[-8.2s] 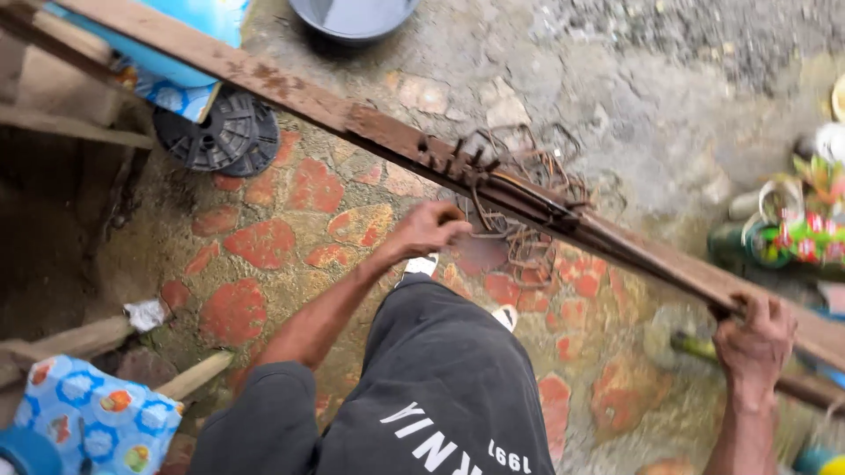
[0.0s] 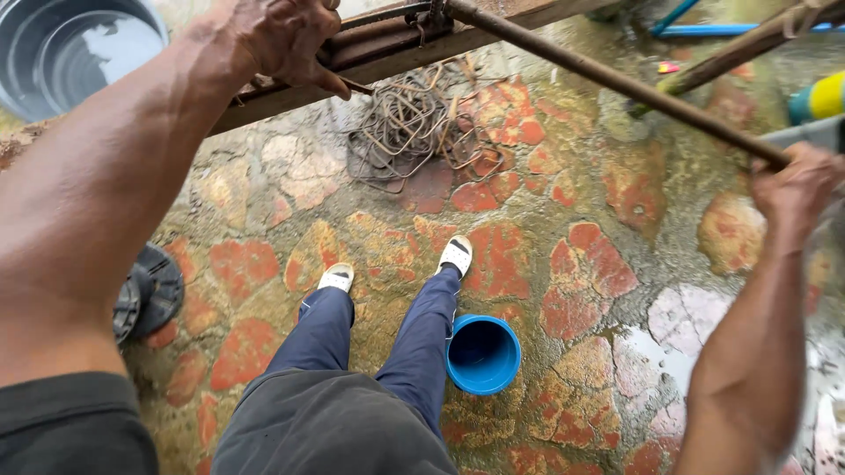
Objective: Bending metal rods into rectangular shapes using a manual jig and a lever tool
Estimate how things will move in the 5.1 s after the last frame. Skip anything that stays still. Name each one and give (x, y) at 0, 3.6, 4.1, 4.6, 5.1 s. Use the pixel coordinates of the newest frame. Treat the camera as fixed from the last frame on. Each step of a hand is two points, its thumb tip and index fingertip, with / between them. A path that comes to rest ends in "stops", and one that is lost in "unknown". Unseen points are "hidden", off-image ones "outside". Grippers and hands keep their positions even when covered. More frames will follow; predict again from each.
long rusty metal lever pipe: (627, 87) hidden (506, 323) (503, 314) (500, 302)
bent steel rod: (370, 18) (381, 36) (357, 48) stops
left hand: (347, 100)/(304, 47) (351, 128)/(302, 77) (288, 159)/(250, 116) (277, 431)/(258, 445) (289, 348)/(284, 355)

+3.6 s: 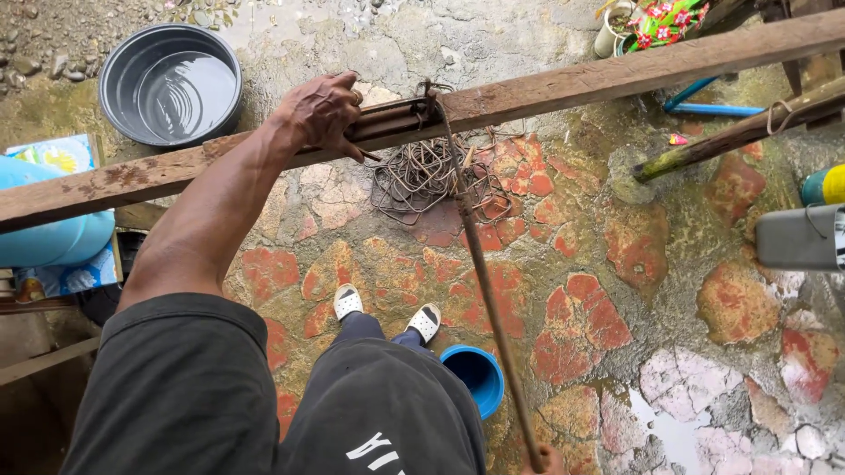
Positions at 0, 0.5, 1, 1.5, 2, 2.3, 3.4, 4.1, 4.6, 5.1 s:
long rusty metal lever pipe: hidden (480, 341) (474, 330) (467, 317) (468, 287) (478, 306) (464, 309) (463, 353) (460, 367) (478, 369)
left hand: (363, 166)/(334, 126) (313, 184)/(292, 152) (273, 400)/(256, 410) (294, 329)/(289, 335) (296, 338)/(282, 348) (276, 312)/(256, 317) (361, 168)/(339, 119) (366, 160)/(344, 112) (310, 215)/(292, 192) (250, 418)/(230, 428)

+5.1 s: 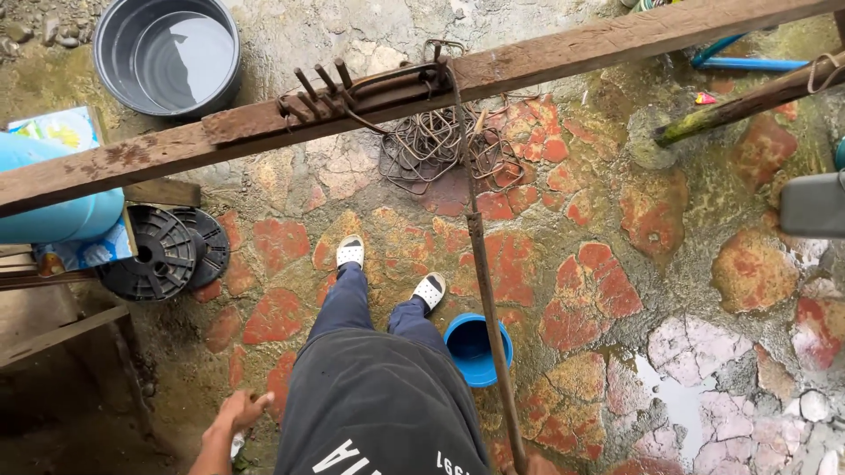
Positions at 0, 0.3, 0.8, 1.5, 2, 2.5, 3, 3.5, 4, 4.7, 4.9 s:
long rusty metal lever pipe: (495, 343) (491, 342) (491, 344) (513, 342) (496, 336) (498, 265) (504, 260) (564, 306) (600, 122) (596, 35) (581, 41)
bent steel rod: (393, 74) (392, 73) (385, 74) (386, 71) (392, 76) (400, 79) (369, 61) (344, 81) (338, 128) (357, 106) (347, 117)
left hand: (277, 389)/(259, 397) (299, 309)/(298, 310) (288, 349)/(282, 353) (308, 325)/(307, 325) (341, 252)/(343, 250) (370, 134)/(380, 138) (351, 128)/(372, 127) (248, 59)/(331, 89) (325, 135)/(352, 146) (355, 121)/(378, 120) (350, 130)/(369, 127)
right hand: (493, 446)/(508, 468) (489, 426)/(502, 442) (491, 422)/(504, 436) (515, 423)/(518, 416) (488, 359)/(486, 365) (493, 303)/(496, 316) (495, 319)/(514, 335) (569, 390)/(597, 373) (702, 128)/(705, 110) (664, 28)/(658, 13) (652, 31)/(647, 16)

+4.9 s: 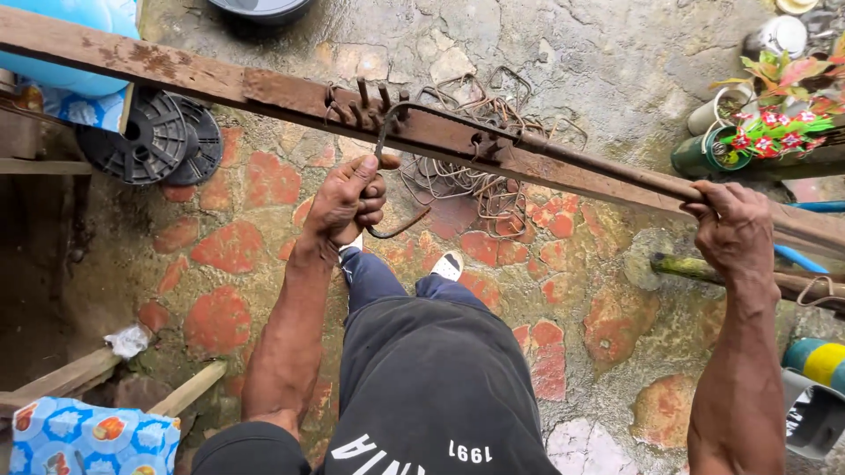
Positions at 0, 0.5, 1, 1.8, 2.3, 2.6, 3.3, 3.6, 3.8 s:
long rusty metal lever pipe: (627, 174) (618, 178) (632, 178) (663, 184) (669, 190) stops
left hand: (375, 160)/(396, 163) (373, 165)/(390, 170) (377, 160)/(396, 169) (375, 164)/(385, 157) (371, 165)/(386, 161) (372, 167)/(386, 161) (371, 163)/(385, 172) stops
right hand: (691, 203)/(694, 188) (668, 199)/(670, 184) (683, 212)/(719, 186) (763, 229)/(800, 232) (759, 235)/(797, 238) (758, 235)/(798, 243) (759, 233)/(792, 259) stops

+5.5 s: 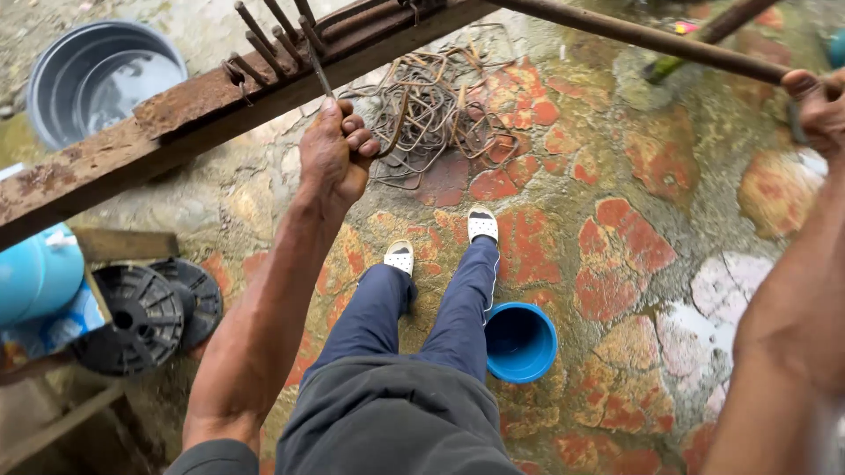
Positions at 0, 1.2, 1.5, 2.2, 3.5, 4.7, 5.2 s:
long rusty metal lever pipe: hidden (534, 251) (527, 241) (542, 287) (570, 315) (560, 323) (568, 326)
bent steel rod: (321, 73) (377, 30) (372, 40) (374, 29) (377, 30) (386, 51) (389, 54)
left hand: (333, 100)/(346, 108) (348, 122)/(364, 135) (349, 124)/(364, 139) (386, 184)/(385, 179) (392, 180)/(388, 186) (307, 145)/(335, 150) (323, 112)/(351, 118)

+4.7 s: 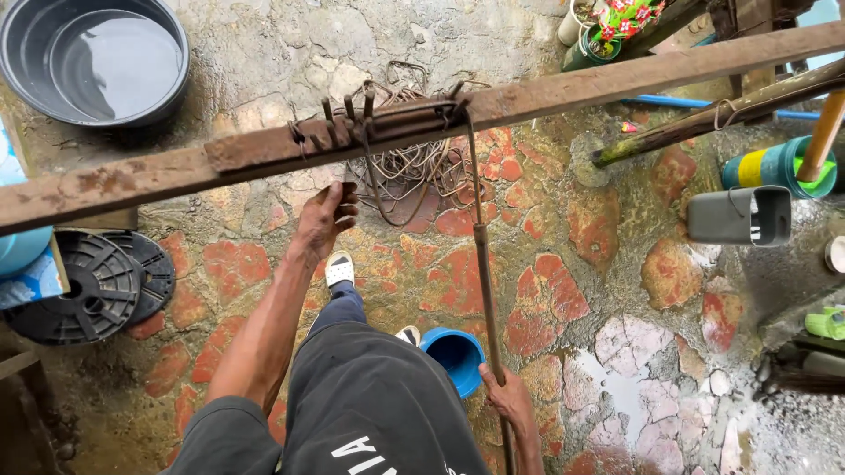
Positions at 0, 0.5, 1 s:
long rusty metal lever pipe: (492, 350) (498, 353) (574, 351)
left hand: (339, 186)/(354, 189) (357, 165)/(374, 171) (360, 153)/(376, 158)
right hand: (484, 365)/(486, 381) (484, 374)/(485, 390) (584, 447)/(595, 455)

